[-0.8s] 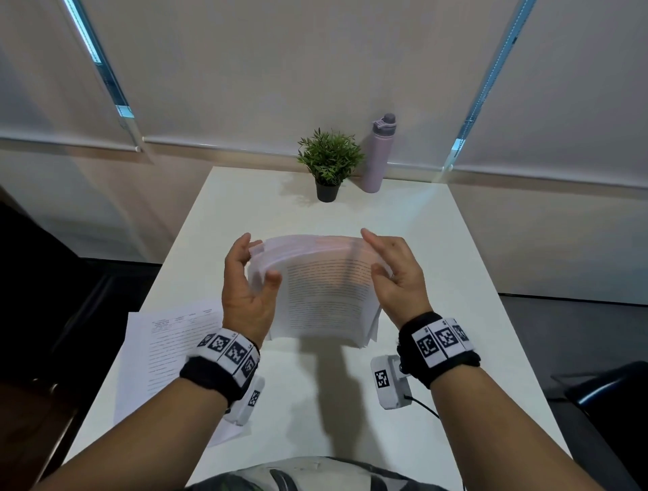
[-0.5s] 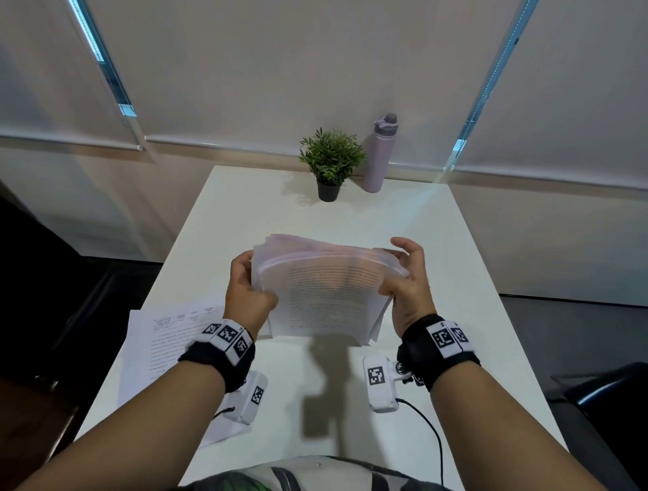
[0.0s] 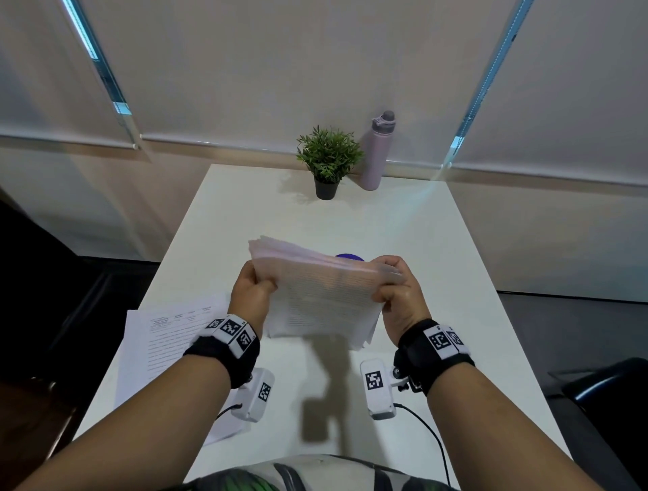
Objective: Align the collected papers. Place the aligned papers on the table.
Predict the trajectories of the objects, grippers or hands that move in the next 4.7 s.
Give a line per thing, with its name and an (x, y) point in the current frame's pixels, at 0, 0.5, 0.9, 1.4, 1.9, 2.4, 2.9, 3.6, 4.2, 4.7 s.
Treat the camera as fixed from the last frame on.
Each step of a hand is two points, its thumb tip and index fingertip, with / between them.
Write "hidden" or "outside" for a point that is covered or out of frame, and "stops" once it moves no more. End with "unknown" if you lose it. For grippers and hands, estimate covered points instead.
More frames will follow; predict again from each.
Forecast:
thick stack of printed papers: (322, 296) (327, 289) (327, 289) (330, 290) (331, 288) (316, 291) (326, 327) (311, 372) (317, 309) (311, 298)
thin stack of printed papers with header: (169, 352) (169, 352) (169, 352) (169, 352) (169, 352) (169, 352) (180, 371) (240, 414) hidden hidden
left hand: (274, 288)/(276, 265) (282, 238)/(278, 235) (296, 250)/(283, 236) (291, 278)/(288, 261) (296, 288)/(292, 273) (279, 283)/(275, 265) (158, 388)/(122, 369) (245, 361)/(238, 350) (265, 315)/(276, 294) (270, 293)/(261, 268)
right hand: (381, 303)/(372, 270) (379, 273)/(381, 231) (386, 269)/(380, 241) (382, 283)/(390, 241) (384, 279)/(400, 236) (364, 288)/(358, 275) (370, 316)/(361, 309) (351, 356)/(347, 351) (360, 316)/(360, 296) (364, 288)/(380, 247)

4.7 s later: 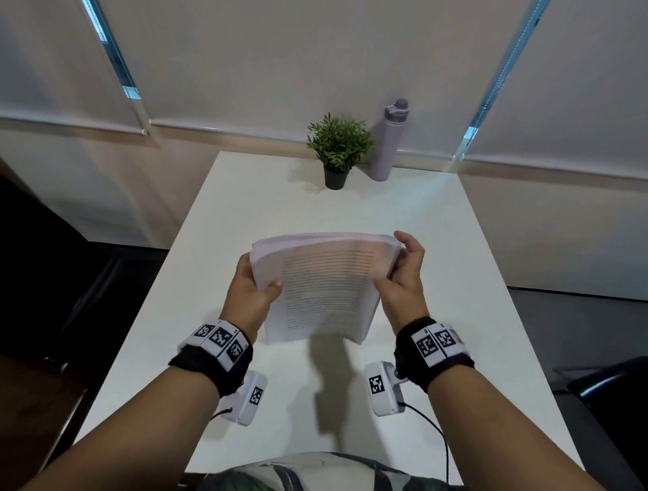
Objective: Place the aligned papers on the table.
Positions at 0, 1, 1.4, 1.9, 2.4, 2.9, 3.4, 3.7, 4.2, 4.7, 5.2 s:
thick stack of printed papers: (322, 286) (314, 286) (322, 292) (328, 289) (328, 293) (328, 291) (321, 282) (329, 277) (308, 248) (297, 251) (424, 278)
left hand: (280, 281)/(272, 255) (296, 273)/(291, 257) (293, 272)/(289, 261) (298, 268)/(294, 256) (295, 254)/(289, 251) (297, 278)/(291, 264) (285, 250)/(278, 239) (294, 271)/(287, 258) (270, 247)/(264, 237) (263, 259)/(259, 263) (253, 347)/(233, 325)
right hand: (376, 277)/(393, 236) (320, 281)/(299, 236) (376, 259)/(369, 234) (384, 264)/(386, 238) (387, 277)/(389, 239) (373, 288)/(373, 258) (372, 275)/(368, 262) (376, 263)/(369, 257) (372, 276)/(364, 271) (354, 290)/(351, 266) (429, 325)/(437, 319)

